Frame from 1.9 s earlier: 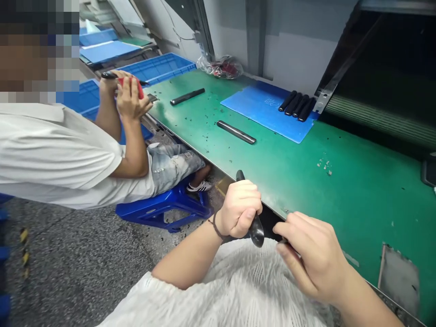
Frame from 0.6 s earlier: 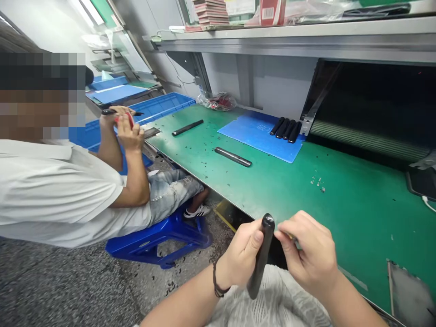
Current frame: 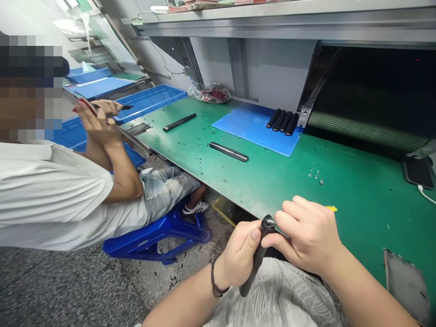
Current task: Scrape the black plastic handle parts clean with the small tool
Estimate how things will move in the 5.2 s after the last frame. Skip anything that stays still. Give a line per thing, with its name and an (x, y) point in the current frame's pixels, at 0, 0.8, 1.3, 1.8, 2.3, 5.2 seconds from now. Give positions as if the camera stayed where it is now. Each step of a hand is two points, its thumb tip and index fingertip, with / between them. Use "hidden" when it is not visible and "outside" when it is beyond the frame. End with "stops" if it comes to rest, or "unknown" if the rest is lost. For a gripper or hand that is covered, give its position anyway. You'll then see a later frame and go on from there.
black plastic handle part: (257, 257) (260, 254) (257, 238) (251, 228) (235, 211) (230, 148)
small yellow scraping knife: (303, 219) (299, 229) (290, 239) (283, 239) (274, 246) (395, 160)
left hand: (261, 228)/(263, 249) (259, 212)/(262, 238) (247, 197)/(252, 223) (235, 188)/(245, 214) (216, 171)/(228, 193) unknown
right hand: (263, 236)/(288, 234) (261, 244)/(279, 238) (253, 259)/(273, 250) (245, 259)/(267, 253) (231, 267)/(254, 259) (383, 155)/(369, 156)

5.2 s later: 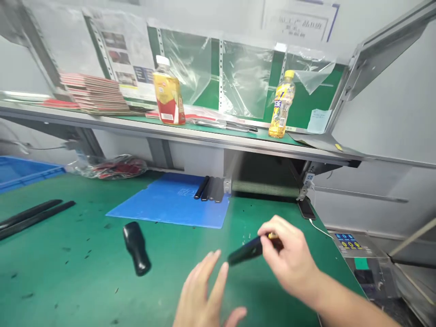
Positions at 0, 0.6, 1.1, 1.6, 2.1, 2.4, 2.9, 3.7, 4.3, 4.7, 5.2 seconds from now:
black plastic handle part: (251, 250) outside outside outside outside outside outside outside outside outside outside
small yellow scraping knife: (272, 236) outside outside outside outside outside (200, 299) outside outside outside outside
right hand: (266, 235)/(260, 237) outside outside unknown

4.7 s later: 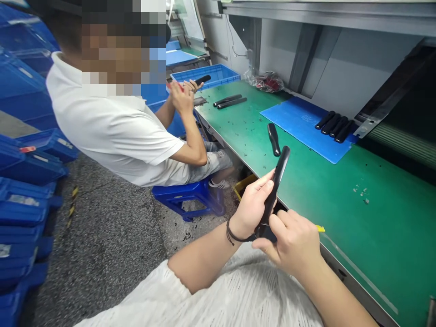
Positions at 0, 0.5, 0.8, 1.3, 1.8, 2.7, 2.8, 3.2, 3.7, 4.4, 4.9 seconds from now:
black plastic handle part: (272, 193) (256, 188) (240, 179) (246, 186) (258, 225) (271, 225) (274, 222) (270, 231) (277, 228) (273, 240) (273, 227)
small yellow scraping knife: (296, 228) (289, 226) (282, 221) (263, 222) (284, 231) (314, 233) (317, 233) (306, 226) (298, 229) (326, 223) (307, 231)
left hand: (276, 179)/(281, 169) (258, 169)/(257, 179) (241, 164)/(241, 173) (244, 171)/(245, 172) (265, 215)/(258, 224) (268, 208)/(267, 227) (269, 208)/(268, 228) (275, 211)/(270, 230) (273, 222)/(266, 236) (281, 210)/(278, 233) (276, 187)/(272, 214)
right hand: (253, 241)/(275, 234) (258, 225)/(271, 235) (262, 214)/(266, 215) (250, 220)/(252, 217) (275, 237)/(271, 229) (266, 238)/(282, 234) (269, 233)/(283, 231) (290, 225)/(294, 222) (279, 230)/(294, 235) (284, 225)/(295, 224) (270, 235)/(284, 236)

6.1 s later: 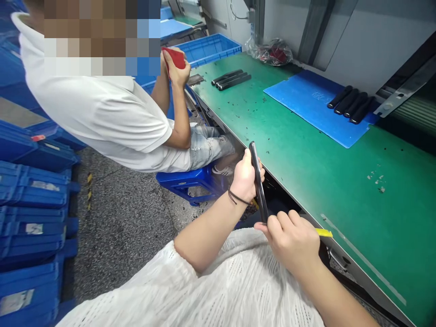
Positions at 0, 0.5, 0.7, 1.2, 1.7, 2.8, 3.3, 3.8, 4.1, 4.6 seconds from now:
black plastic handle part: (259, 184) (243, 174) (259, 204) (270, 212) (251, 183) (273, 208) (284, 217) (286, 211) (287, 213) (287, 209)
small yellow scraping knife: (302, 231) (303, 211) (287, 210) (329, 210) (279, 214) (291, 231) (333, 240) (309, 223) (330, 225) (337, 226)
left hand: (247, 145)/(257, 161) (238, 168)/(241, 182) (257, 207)/(251, 208) (268, 214)/(258, 216) (235, 144)/(247, 168) (283, 204)/(273, 212) (285, 192)/(272, 208) (288, 184)/(271, 205) (290, 186)/(273, 206) (291, 185)/(275, 206)
right hand: (257, 226)/(277, 234) (278, 203)/(269, 186) (272, 223)/(283, 208) (270, 229)/(295, 225) (264, 218)/(268, 207) (269, 244)/(294, 244) (282, 241)/(295, 237) (287, 234)/(300, 222) (284, 232)/(302, 232) (285, 224)/(302, 232)

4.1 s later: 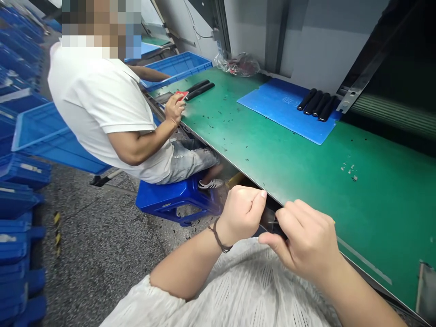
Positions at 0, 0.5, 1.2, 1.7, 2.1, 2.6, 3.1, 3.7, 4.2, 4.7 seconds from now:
black plastic handle part: (266, 218) (268, 213) (267, 219) (264, 216) (272, 218) (279, 211) (261, 238) (276, 199) (262, 149) (254, 123)
small yellow scraping knife: (304, 223) (312, 221) (308, 230) (291, 235) (319, 224) (324, 221) (312, 219) (316, 202) outside outside
left hand: (266, 190)/(254, 213) (268, 189)/(256, 213) (261, 192)/(255, 214) (265, 188)/(255, 212) (269, 192)/(255, 213) (281, 201)/(270, 222) (280, 204)/(275, 231) (284, 203)/(268, 205) unknown
right hand: (260, 240)/(282, 234) (264, 231)/(283, 234) (268, 234)/(285, 240) (276, 236)/(281, 234) (264, 233)/(291, 232) (277, 216)/(295, 225) (299, 212)/(305, 221) (307, 204)/(306, 202) (426, 137)/(417, 139) outside

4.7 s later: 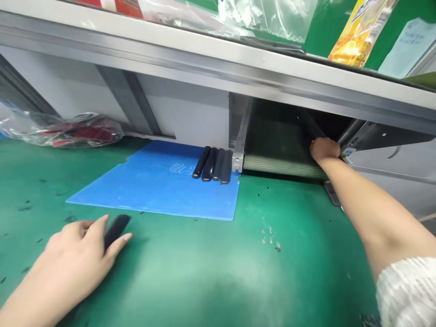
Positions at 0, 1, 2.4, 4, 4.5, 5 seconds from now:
black plastic handle part: (112, 234) (45, 309) (45, 309) hidden hidden hidden

